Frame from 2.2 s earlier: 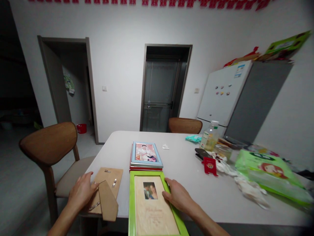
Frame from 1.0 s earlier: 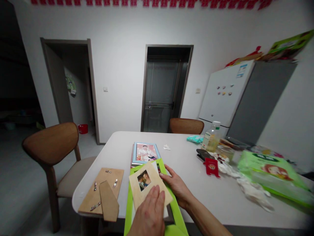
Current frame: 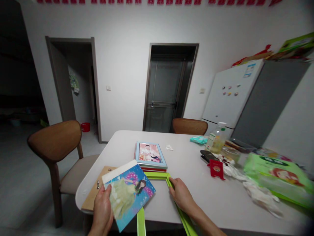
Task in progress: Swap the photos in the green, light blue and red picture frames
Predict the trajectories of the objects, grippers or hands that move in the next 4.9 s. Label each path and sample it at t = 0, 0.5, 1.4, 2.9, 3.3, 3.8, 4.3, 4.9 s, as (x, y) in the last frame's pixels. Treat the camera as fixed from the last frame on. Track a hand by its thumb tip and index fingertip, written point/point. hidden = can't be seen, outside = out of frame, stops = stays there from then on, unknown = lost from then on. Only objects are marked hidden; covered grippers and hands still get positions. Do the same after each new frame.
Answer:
woman's photo with beige insert sheets: (129, 195) (133, 182) (156, 191) (157, 193) (166, 200) (163, 204) (163, 202) (161, 202)
left hand: (115, 185)/(113, 180) (117, 175)/(116, 168) (139, 187)/(143, 185) (153, 208)/(154, 202) outside/(146, 205) outside/(149, 206) outside/(160, 209) outside/(160, 212)
right hand: (171, 186)/(168, 179) (152, 195)/(148, 194) (168, 175)/(162, 175) (165, 175)/(158, 172) (169, 181)/(167, 176) (165, 184)/(161, 175) (167, 181)/(163, 171) (165, 182)/(161, 177)

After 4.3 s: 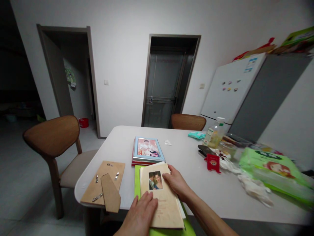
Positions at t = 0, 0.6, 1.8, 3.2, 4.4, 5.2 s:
green frame's brown backing board: (104, 184) (104, 184) (106, 181) (154, 195) (152, 185) (152, 185)
left hand: outside/(158, 202) (158, 227)/(158, 205) (96, 208)/(101, 186) outside/(153, 205) (153, 223)/(149, 199) (152, 223)/(149, 200)
right hand: (166, 175)/(162, 165) (163, 176)/(160, 171) (105, 201)/(110, 186) (166, 216)/(158, 200) (165, 181)/(162, 185) (157, 209)/(152, 209)

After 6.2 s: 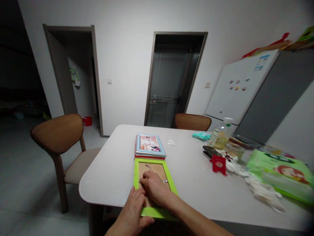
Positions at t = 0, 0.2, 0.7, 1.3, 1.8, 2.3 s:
green picture frame: (156, 185) (156, 185) (156, 185) (156, 185) (178, 178) (210, 174)
woman's photo with beige insert sheets: hidden hidden hidden hidden (173, 175) (201, 171)
left hand: (151, 223)/(149, 209) (151, 224)/(149, 209) (149, 225)/(148, 210) (160, 231)/(161, 204) (178, 192)/(171, 185) (201, 186)/(188, 170)
right hand: (143, 185)/(143, 188) (143, 188)/(143, 189) (148, 164)/(149, 167) (156, 160)/(156, 165) (174, 183)/(168, 181) (212, 174)/(210, 168)

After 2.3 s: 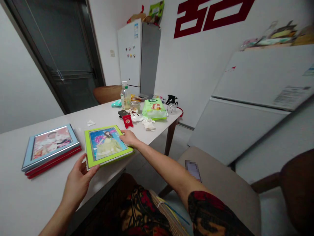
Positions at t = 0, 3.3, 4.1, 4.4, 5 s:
light blue picture frame: (51, 144) (63, 198) (60, 200) stops
left hand: (99, 162)/(91, 153) outside/(44, 235) outside outside outside
right hand: (119, 137)/(118, 133) outside (77, 178)/(76, 180) (68, 181)/(67, 179) (38, 217)/(32, 218)

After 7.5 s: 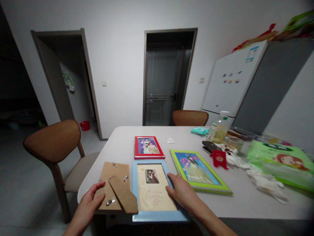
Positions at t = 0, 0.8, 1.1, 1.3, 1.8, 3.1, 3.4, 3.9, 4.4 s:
man's photo with beige insert sheets: (155, 187) (155, 183) (154, 182) (154, 181) (146, 170) (153, 197) (153, 199) (164, 200) (154, 192)
left hand: (106, 191)/(106, 184) (173, 222)/(170, 190) (172, 209)/(167, 185) (173, 207)/(166, 181) (141, 184)/(145, 167) (151, 201)/(156, 193) (144, 184)/(146, 177) (152, 197)/(156, 189) (159, 202)/(165, 206)
right hand: (169, 184)/(168, 174) (171, 178)/(171, 161) (168, 174)/(164, 163) (168, 175)/(162, 166) (169, 179)/(165, 171) (160, 180)/(155, 166) (159, 180)/(154, 172) unknown

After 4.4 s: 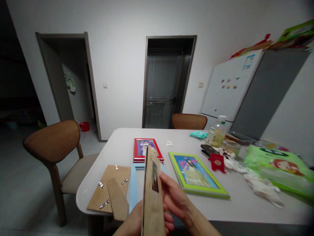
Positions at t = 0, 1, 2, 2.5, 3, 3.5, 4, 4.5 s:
blue frame's brown backing board: (111, 189) (111, 189) (111, 189) (111, 189) (110, 193) (108, 187) (146, 192) (151, 190)
left hand: (158, 203)/(163, 207) (146, 221)/(144, 199) (150, 224)/(149, 211) (142, 229)/(142, 207) (106, 225)/(111, 194) (96, 209)/(99, 194) (140, 220)/(140, 199) (150, 228)/(149, 208)
right hand: (161, 175)/(153, 177) (161, 171)/(157, 166) (154, 174)/(157, 167) (147, 190)/(145, 179) (131, 194)/(130, 184) (112, 200)/(109, 183) (156, 202)/(148, 193) (158, 200)/(150, 195)

